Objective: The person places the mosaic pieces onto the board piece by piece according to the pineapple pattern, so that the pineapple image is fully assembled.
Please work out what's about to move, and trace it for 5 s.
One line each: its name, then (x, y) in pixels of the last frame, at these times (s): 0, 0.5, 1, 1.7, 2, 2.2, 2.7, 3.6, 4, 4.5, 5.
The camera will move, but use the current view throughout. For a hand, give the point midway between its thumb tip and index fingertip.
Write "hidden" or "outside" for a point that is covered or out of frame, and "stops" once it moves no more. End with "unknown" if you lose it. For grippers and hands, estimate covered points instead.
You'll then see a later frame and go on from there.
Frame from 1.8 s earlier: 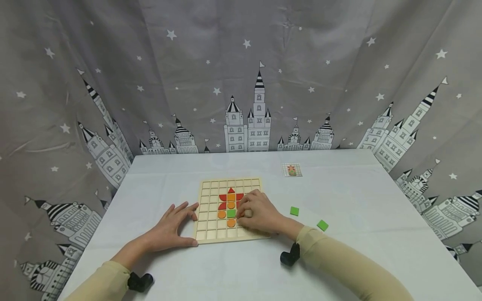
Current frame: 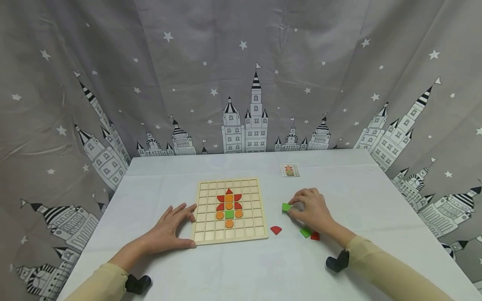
green square tile: (287, 207) (251, 217) (239, 223) stops
green square tile: (320, 225) (320, 225) (320, 225) (320, 225) (320, 225) (320, 225) (319, 224) (279, 214) (229, 226) (220, 224) (220, 224)
right hand: (279, 208) (245, 217) (234, 222) (273, 210) (303, 219) (311, 223) (311, 223) (274, 214) (224, 225) (214, 224) (228, 215)

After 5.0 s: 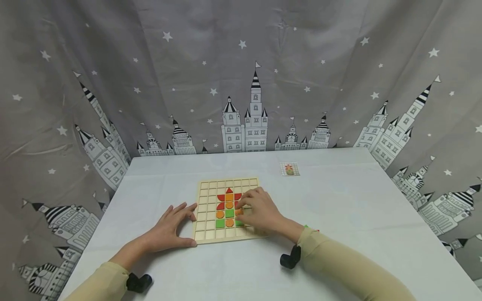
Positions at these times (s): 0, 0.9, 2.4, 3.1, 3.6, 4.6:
red quarter-circle tile: (316, 234) (316, 234) (324, 221) (317, 220) stops
right hand: (229, 214) (304, 232) (315, 223) (312, 220) stops

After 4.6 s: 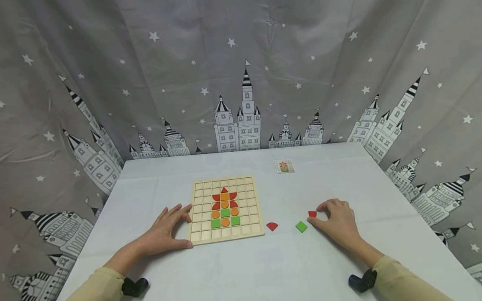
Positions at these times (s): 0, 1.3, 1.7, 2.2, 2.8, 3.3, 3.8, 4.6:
red quarter-circle tile: (313, 214) (285, 211) (239, 229) stops
right hand: (304, 214) (276, 214) (231, 230) (228, 230) (229, 227) (268, 209) (292, 221) (294, 226)

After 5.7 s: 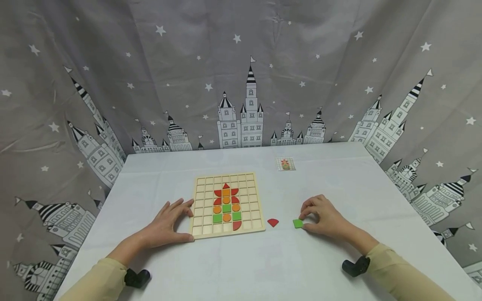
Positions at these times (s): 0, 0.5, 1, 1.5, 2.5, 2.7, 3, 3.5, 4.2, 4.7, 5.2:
green square tile: (298, 223) (278, 215) (242, 219) (228, 227) stops
right hand: (293, 223) (272, 216) (238, 219) (223, 226) (222, 225) (224, 223) (240, 213) (264, 219) (267, 217) stops

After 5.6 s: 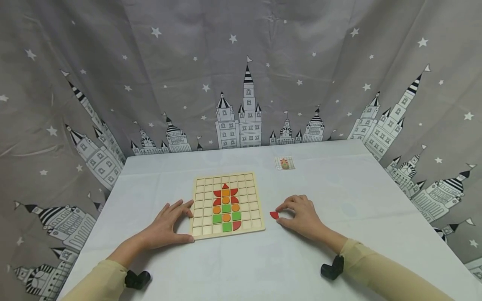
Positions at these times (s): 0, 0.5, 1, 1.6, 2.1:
red quarter-circle tile: (274, 215) (274, 214) (270, 211) (227, 221) hidden
right hand: (268, 215) (268, 215) (264, 212) (222, 222) unknown

